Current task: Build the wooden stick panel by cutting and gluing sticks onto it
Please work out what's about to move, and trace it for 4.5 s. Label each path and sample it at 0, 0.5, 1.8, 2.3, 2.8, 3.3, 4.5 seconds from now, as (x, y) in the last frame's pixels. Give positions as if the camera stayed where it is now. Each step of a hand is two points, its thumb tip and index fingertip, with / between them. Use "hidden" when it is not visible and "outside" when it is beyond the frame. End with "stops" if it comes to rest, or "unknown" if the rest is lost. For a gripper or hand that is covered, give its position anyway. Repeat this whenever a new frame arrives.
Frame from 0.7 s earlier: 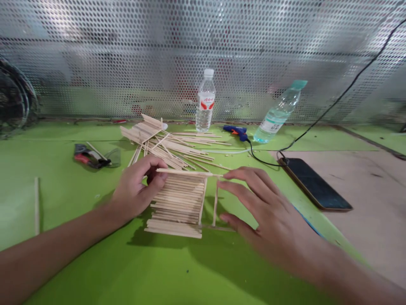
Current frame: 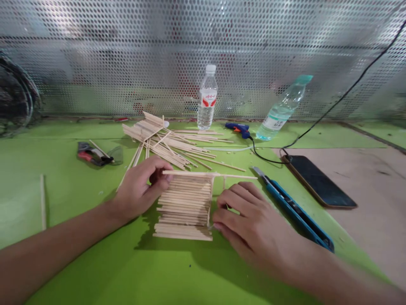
wooden stick panel with side walls: (187, 204) (192, 201) (211, 208) (210, 216) (209, 221) (209, 224) (198, 217)
left hand: (169, 175)/(171, 175) (176, 174)/(174, 175) (182, 190)/(177, 192) (181, 200)/(177, 198) (180, 205)/(176, 205) (179, 209)/(177, 210) (174, 186)/(173, 187)
right hand: (220, 217)/(218, 225) (238, 205)/(236, 214) (225, 193)/(217, 194) (223, 201)/(222, 206) (223, 195)/(222, 198) (222, 198)/(223, 207) (237, 235)/(223, 164)

